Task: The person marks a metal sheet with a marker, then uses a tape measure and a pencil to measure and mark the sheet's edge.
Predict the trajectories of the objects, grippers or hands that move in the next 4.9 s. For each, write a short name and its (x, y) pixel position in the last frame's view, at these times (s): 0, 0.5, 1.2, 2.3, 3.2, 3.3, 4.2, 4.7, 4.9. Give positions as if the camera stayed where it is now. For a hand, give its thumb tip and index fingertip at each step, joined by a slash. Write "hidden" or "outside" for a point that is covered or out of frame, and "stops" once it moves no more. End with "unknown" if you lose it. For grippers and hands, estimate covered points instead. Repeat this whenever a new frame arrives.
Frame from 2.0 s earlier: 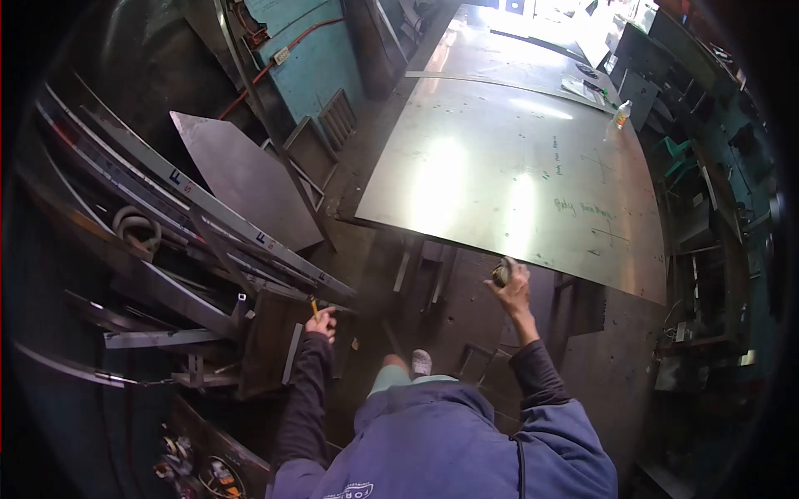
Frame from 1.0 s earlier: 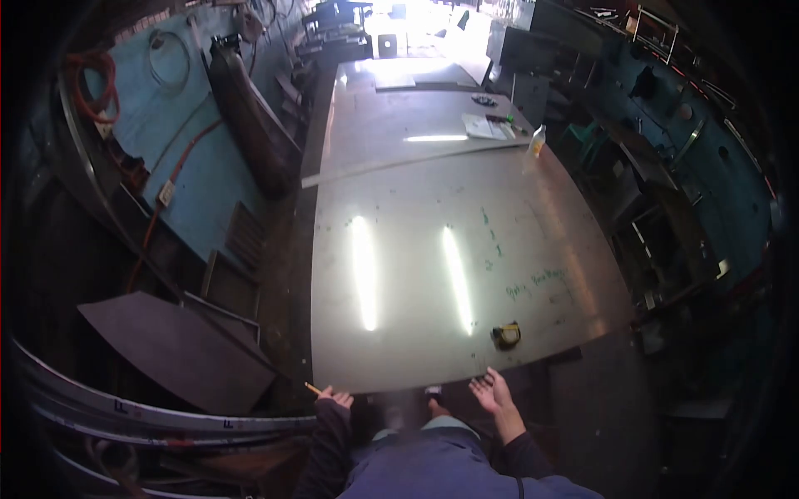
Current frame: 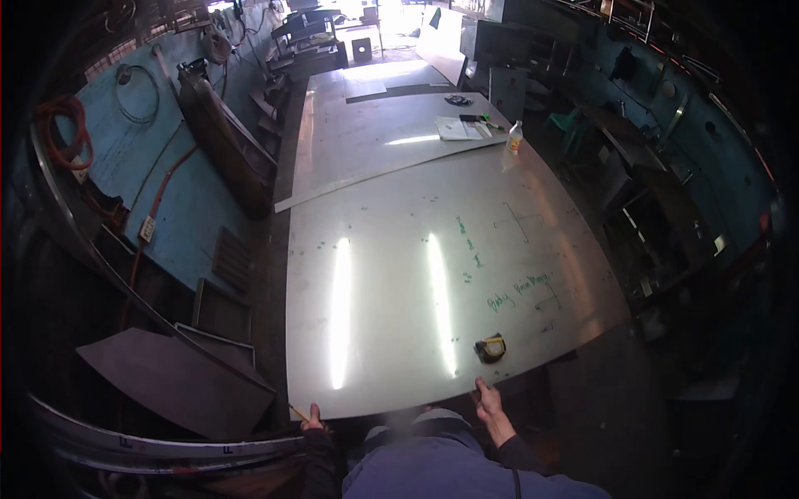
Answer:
yellow and black tape measure: (491, 349) (491, 349) (491, 354) (396, 439) (414, 415) stops
yellow pencil: (301, 414) (298, 418) (299, 428) (378, 435) (283, 421) (288, 420) (287, 436) (272, 439) (280, 438)
left hand: (313, 403)/(316, 414) (310, 407)/(313, 419) (313, 423)/(316, 423) (390, 449)/(387, 440) (299, 421)/(295, 421) (302, 420)/(299, 421) (290, 438)/(292, 439) (280, 431)/(290, 434) (290, 427)/(288, 428)
right hand: (477, 379)/(477, 377) (480, 381)/(482, 386) (485, 362)/(492, 339) (381, 456)/(384, 431) (398, 429)/(387, 409) (399, 429)/(388, 409) (403, 428)/(393, 407) unknown

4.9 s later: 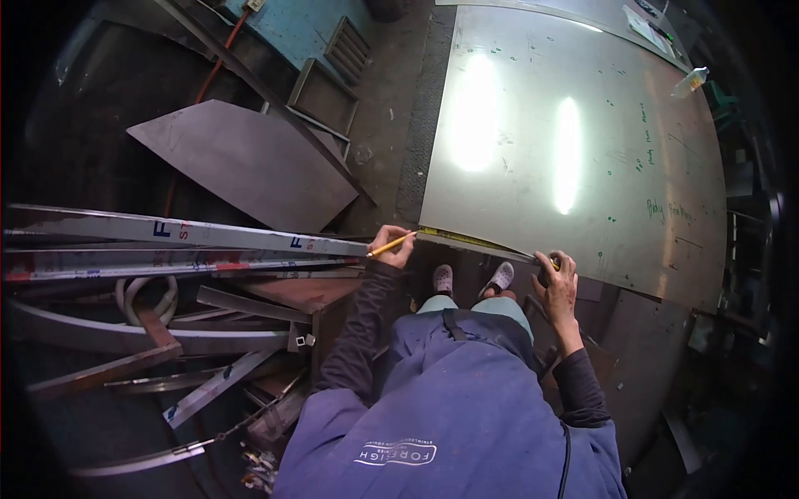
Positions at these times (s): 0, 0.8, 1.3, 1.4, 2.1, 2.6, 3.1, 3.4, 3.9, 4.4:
yellow and black tape measure: (548, 267) (548, 267) (549, 267) (549, 267) (549, 268) (548, 302) (632, 296) (642, 293) stops
yellow pencil: (391, 245) (404, 250) (403, 248) (401, 249) (376, 254) (389, 216) (554, 242) (551, 262) (567, 265) (576, 265)
left hand: (411, 233)/(406, 234) (420, 240)/(413, 237) (420, 239)/(413, 235) (420, 239)/(412, 235) (391, 230)/(394, 227) (406, 190)/(412, 181) (571, 230)/(571, 231) (559, 248)/(568, 240) (573, 257)/(575, 251) (581, 262)/(580, 250)
right hand: (536, 280)/(541, 254) (537, 277)/(539, 253) (537, 276)/(540, 255) (537, 275)/(540, 255) (537, 271)/(543, 258) (551, 291)/(548, 290) (638, 285)/(629, 286) (651, 273)/(644, 276) stops

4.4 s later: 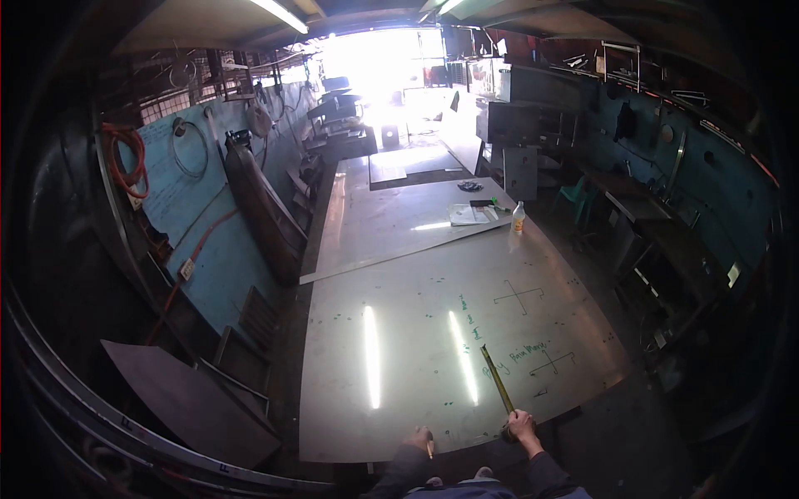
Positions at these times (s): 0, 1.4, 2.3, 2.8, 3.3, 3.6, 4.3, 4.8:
yellow and black tape measure: (512, 430) (577, 382) stops
yellow pencil: (429, 447) (451, 426) (449, 428) (443, 429) (441, 430) (442, 430) (441, 429) (451, 427)
left hand: (432, 443)/(428, 435) (452, 417)/(442, 411) (450, 418)/(441, 411) (443, 417)/(436, 411) (441, 417)/(433, 411) (442, 417)/(435, 411) (441, 417)/(434, 411) (450, 416)/(443, 410)
right hand: (513, 412)/(513, 415) (577, 363)/(572, 370) (576, 364)/(573, 371) (583, 362)/(579, 368) stops

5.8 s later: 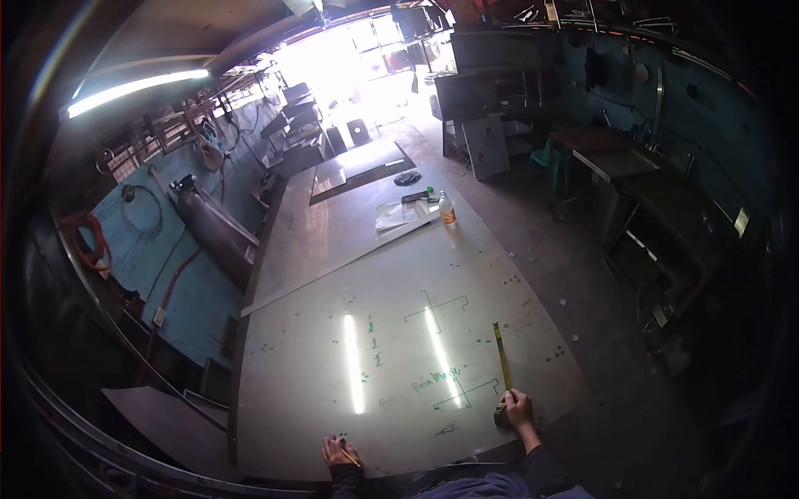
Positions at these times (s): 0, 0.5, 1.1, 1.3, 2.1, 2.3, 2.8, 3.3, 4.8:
yellow and black tape measure: (504, 415) (504, 413) (504, 414) (503, 414) (504, 414) (504, 415) (504, 415) (472, 425) (287, 469)
yellow pencil: (347, 457) (345, 457) (344, 456) (343, 456) (346, 456) (344, 457) (322, 480) outside (234, 472)
right hand: (509, 394)/(506, 399) (509, 393)/(507, 395) (508, 393)/(508, 393) (508, 393)/(508, 392) (509, 393)/(507, 396) (508, 393)/(506, 397) (508, 393)/(505, 400) (460, 407)/(460, 415) (285, 468)/(285, 463)

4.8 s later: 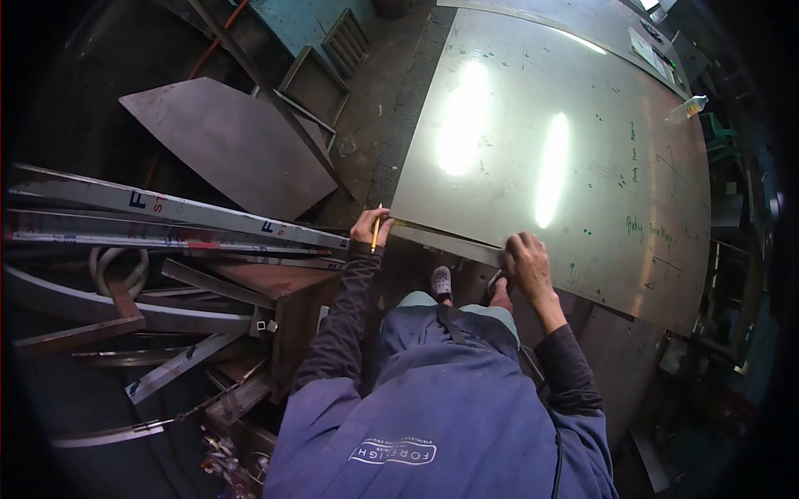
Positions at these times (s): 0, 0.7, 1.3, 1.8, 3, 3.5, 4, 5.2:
yellow and black tape measure: (513, 258) (529, 267) (529, 266) (529, 265) (502, 253) (497, 252) stops
left hand: (390, 222)/(385, 212) (390, 230)/(386, 228) (393, 231)/(386, 228) (393, 232)/(386, 228) (395, 227)/(396, 213) (386, 223)/(383, 212) (386, 222)/(384, 214) (378, 219)/(378, 208)
right hand: (506, 254)/(512, 246) (522, 265)/(526, 260) (522, 265)/(526, 260) (523, 265)/(527, 260) (493, 252)/(498, 249) (489, 252)/(493, 249) (489, 253)/(494, 251) (486, 255)/(492, 244)

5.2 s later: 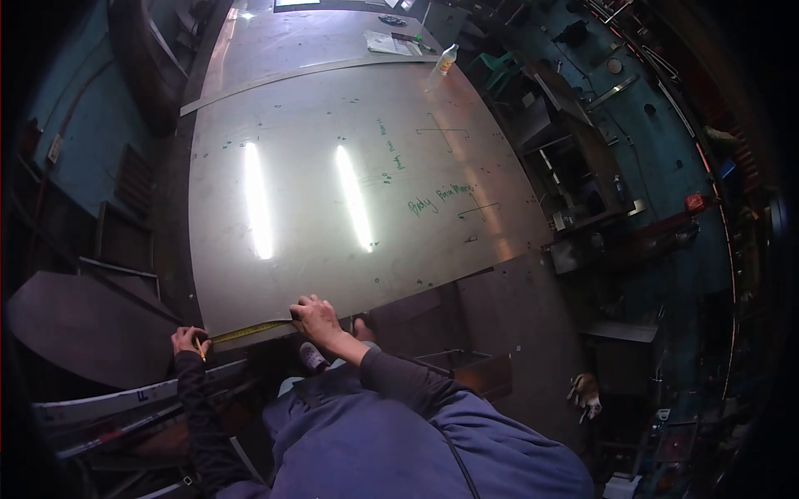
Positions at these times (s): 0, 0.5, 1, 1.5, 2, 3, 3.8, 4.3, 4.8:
yellow pencil: (200, 349) (202, 346) (188, 352) (211, 366) (214, 371) (216, 365) stops
left hand: (206, 345)/(200, 336) (210, 346)/(204, 335) (189, 333)/(183, 324) (218, 351)/(210, 350) (221, 355)/(212, 356) (222, 349)/(215, 350) stops

